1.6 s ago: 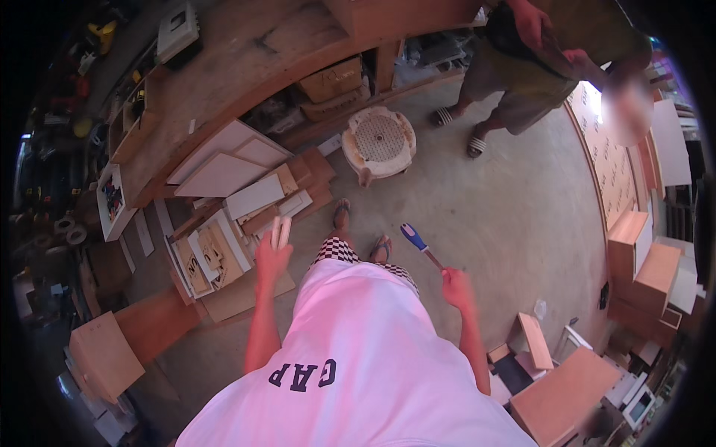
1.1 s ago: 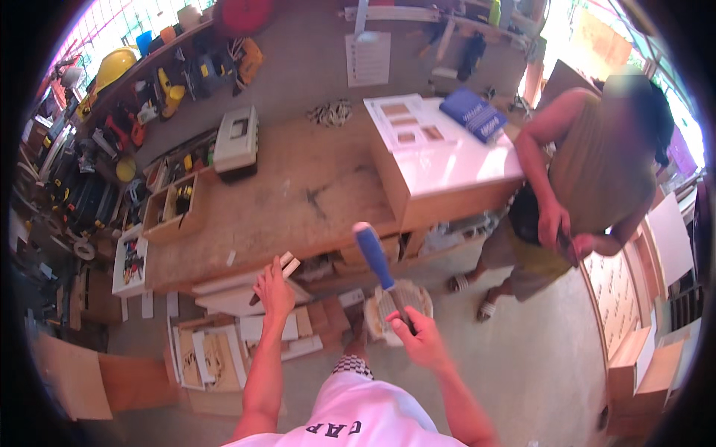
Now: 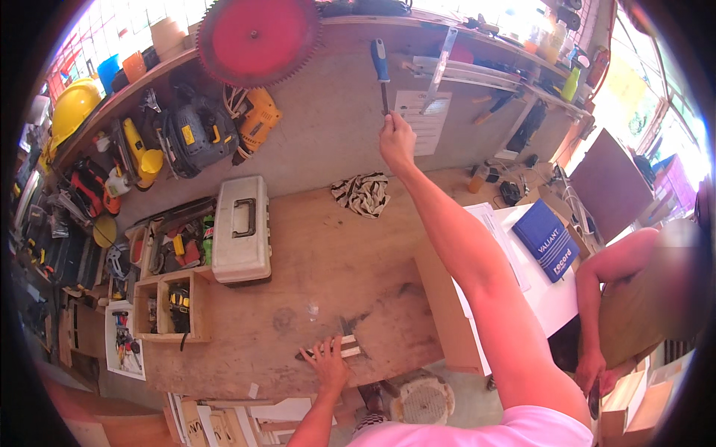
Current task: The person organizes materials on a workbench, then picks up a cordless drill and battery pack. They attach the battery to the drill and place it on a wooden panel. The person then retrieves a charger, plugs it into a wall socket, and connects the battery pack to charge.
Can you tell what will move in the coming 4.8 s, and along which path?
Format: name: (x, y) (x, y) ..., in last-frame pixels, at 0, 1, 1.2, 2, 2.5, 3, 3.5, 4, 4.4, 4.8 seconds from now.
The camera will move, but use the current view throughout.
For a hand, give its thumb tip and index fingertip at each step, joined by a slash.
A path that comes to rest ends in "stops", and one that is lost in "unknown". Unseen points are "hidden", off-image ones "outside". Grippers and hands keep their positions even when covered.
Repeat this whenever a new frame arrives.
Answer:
white-handled pliers: (333, 349) (333, 353) (338, 344) (414, 106) (403, 61) (387, 54) (363, 50) (346, 49) stops
left hand: (339, 358)/(338, 336) (323, 361)/(303, 350) (337, 351)/(341, 340) (377, 135)/(367, 132) (386, 85)/(364, 72) (365, 81)/(343, 69) (337, 74)/(323, 63) (317, 74)/(309, 60) (315, 66)/(310, 48) (311, 64)/(304, 52)
right hand: (387, 116)/(384, 115) (336, 348)/(343, 353) (351, 349)/(347, 348) (387, 339)/(408, 323) (387, 340)/(406, 329) (386, 344)/(404, 332) (387, 341)/(406, 330) (385, 343)/(403, 331) stops

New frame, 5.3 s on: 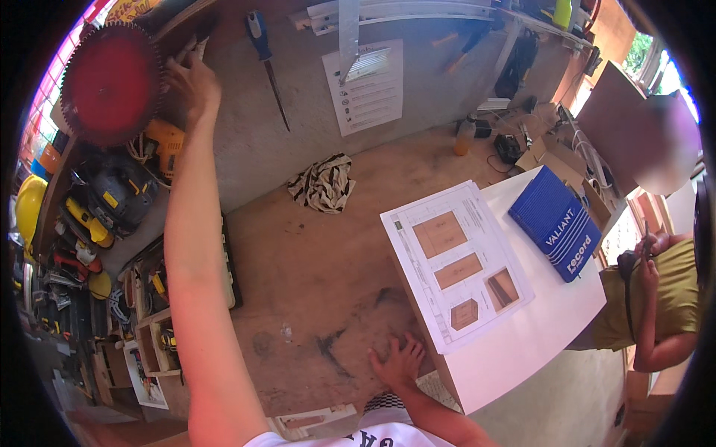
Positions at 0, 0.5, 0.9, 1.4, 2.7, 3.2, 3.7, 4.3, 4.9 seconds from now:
white-handled pliers: (194, 49) (213, 54) (201, 78) stops
striped rag: (322, 183) (322, 183) (322, 183) (363, 217) (150, 281) (155, 277) stops
left hand: (199, 68)/(185, 55) (230, 54)/(202, 55) (301, 173)/(274, 171) (362, 223)/(350, 218) (157, 302)/(127, 300) (224, 289)/(190, 265) (229, 276)/(200, 265) (430, 278)/(413, 273) (419, 277)/(392, 269)
right hand: (372, 353)/(392, 336) (371, 354)/(392, 337) (372, 356)/(393, 339) (376, 352)/(399, 338) (383, 342)/(403, 323) (376, 346)/(396, 328) (369, 348)/(390, 329) (446, 423)/(449, 414) outside

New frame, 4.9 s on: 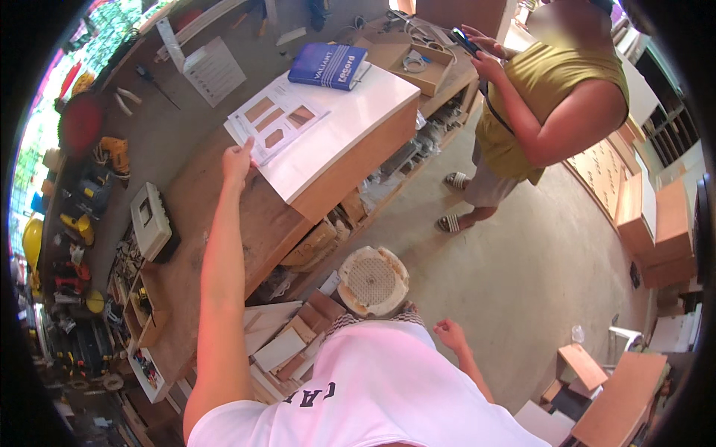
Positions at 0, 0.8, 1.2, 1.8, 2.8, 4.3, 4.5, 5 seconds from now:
printed drawing sheets: (275, 121) (267, 120) (287, 127) (250, 170) (147, 223) (144, 211) stops
left hand: (253, 140)/(245, 150) (266, 157)/(256, 162) (282, 145)/(269, 151) (246, 178)/(256, 170) (132, 232)/(128, 247) (247, 106)/(241, 103) (301, 67)/(287, 71) (333, 74)/(311, 62)
right hand: (434, 328)/(439, 326) (305, 125)/(319, 112) (317, 142)/(341, 107) (285, 170)/(289, 159) (278, 189)/(273, 150) (270, 191)/(275, 164) (274, 194)/(277, 174) (385, 220)/(390, 213)

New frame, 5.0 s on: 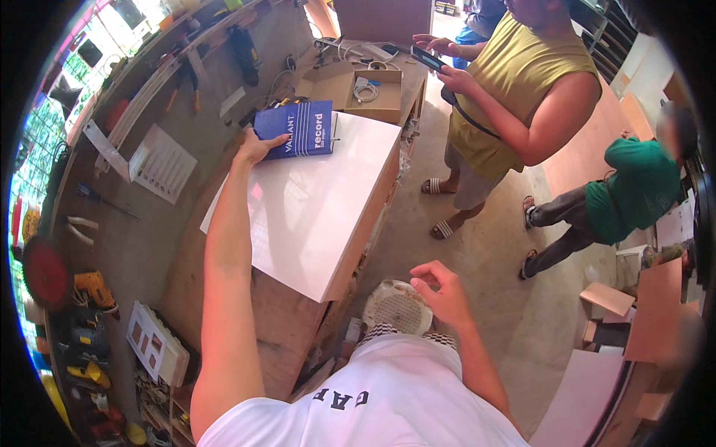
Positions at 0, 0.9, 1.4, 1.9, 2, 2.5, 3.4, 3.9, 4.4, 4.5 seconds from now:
blue record book: (293, 130) (279, 181) (268, 256) (255, 343) (242, 360) (150, 354) (143, 337) stops
black and yellow battery pack: hidden (284, 122) (284, 122) (284, 122) (284, 122) (284, 122) (290, 121) (447, 269) (508, 403) (522, 401)
left hand: (287, 137)/(255, 129) (263, 192)/(248, 206) (259, 252)/(261, 256) (259, 344)/(251, 336) (244, 361)/(235, 356) (145, 358)/(143, 358) (185, 349)/(163, 348) (277, 334)/(265, 328) (521, 378)/(524, 377) (539, 382)/(539, 378)
right hand: (412, 282)/(412, 272) (310, 213)/(334, 188) (300, 251)/(308, 236) (290, 304)/(279, 282) (283, 286)/(273, 261) (295, 292)/(271, 254) (287, 134)/(295, 109) (480, 273)/(430, 253) (492, 414)/(511, 393) (506, 411)/(527, 391)

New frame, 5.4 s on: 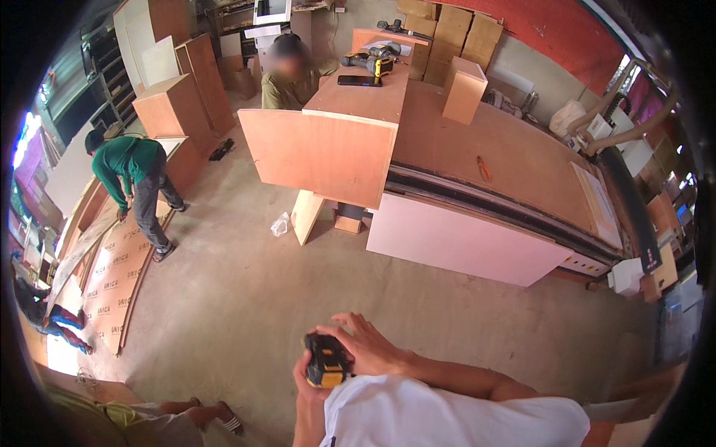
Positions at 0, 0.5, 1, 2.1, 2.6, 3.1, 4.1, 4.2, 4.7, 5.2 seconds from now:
black and yellow battery pack: (326, 360) (259, 235) (353, 254) (466, 325) (540, 371) (554, 405) outside outside outside (616, 362)
gray cordless drill: (383, 51) (383, 51) (375, 53) hidden hidden outside outside outside outside (610, 296)
left hand: (298, 349)/(319, 331) (240, 228)/(257, 213) (335, 258)/(333, 246) (474, 311)/(456, 347) (557, 374)/(527, 394) (562, 389)/(543, 418) outside outside outside (629, 366)/(598, 373)
right hand: (342, 360)/(319, 326) (422, 147)/(422, 136) (388, 49)/(379, 46) (410, 213)/(403, 231) (502, 316)/(500, 333) (507, 400)/(505, 409) outside outside outside (630, 316)/(622, 317)

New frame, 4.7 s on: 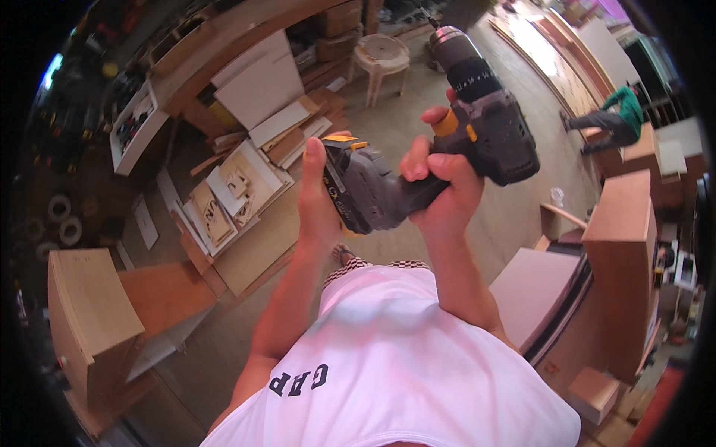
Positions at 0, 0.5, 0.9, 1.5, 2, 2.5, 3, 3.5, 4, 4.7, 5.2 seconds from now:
black and yellow battery pack: (345, 186) (560, 302) (586, 316) (578, 251) (563, 254) (587, 287) (626, 323) (646, 345) (648, 351) (654, 313) (644, 304)
gray cordless drill: (475, 132) (627, 315) (610, 326) (599, 277) (576, 277) (590, 320) (640, 328) (648, 318) (648, 324) (658, 342) (646, 329)
left hand: (304, 138)/(347, 135) (591, 291)/(576, 251) (597, 291)/(587, 266) (584, 227)/(579, 239) (561, 245)/(560, 253) (593, 280)/(585, 284) (585, 243)/(577, 242) (556, 231)/(550, 231) (565, 232)/(559, 231) (557, 226)/(550, 224) (489, 221)/(484, 225)
right hand: (446, 162)/(450, 94) (612, 323)/(630, 281) (615, 331)/(618, 317) (601, 273)/(602, 267) (583, 265)/(580, 266) (594, 303)/(596, 305) (633, 328)/(637, 328) (642, 327)/(652, 322) (643, 333)/(652, 329) (659, 330)/(662, 333) (648, 325)/(649, 324)

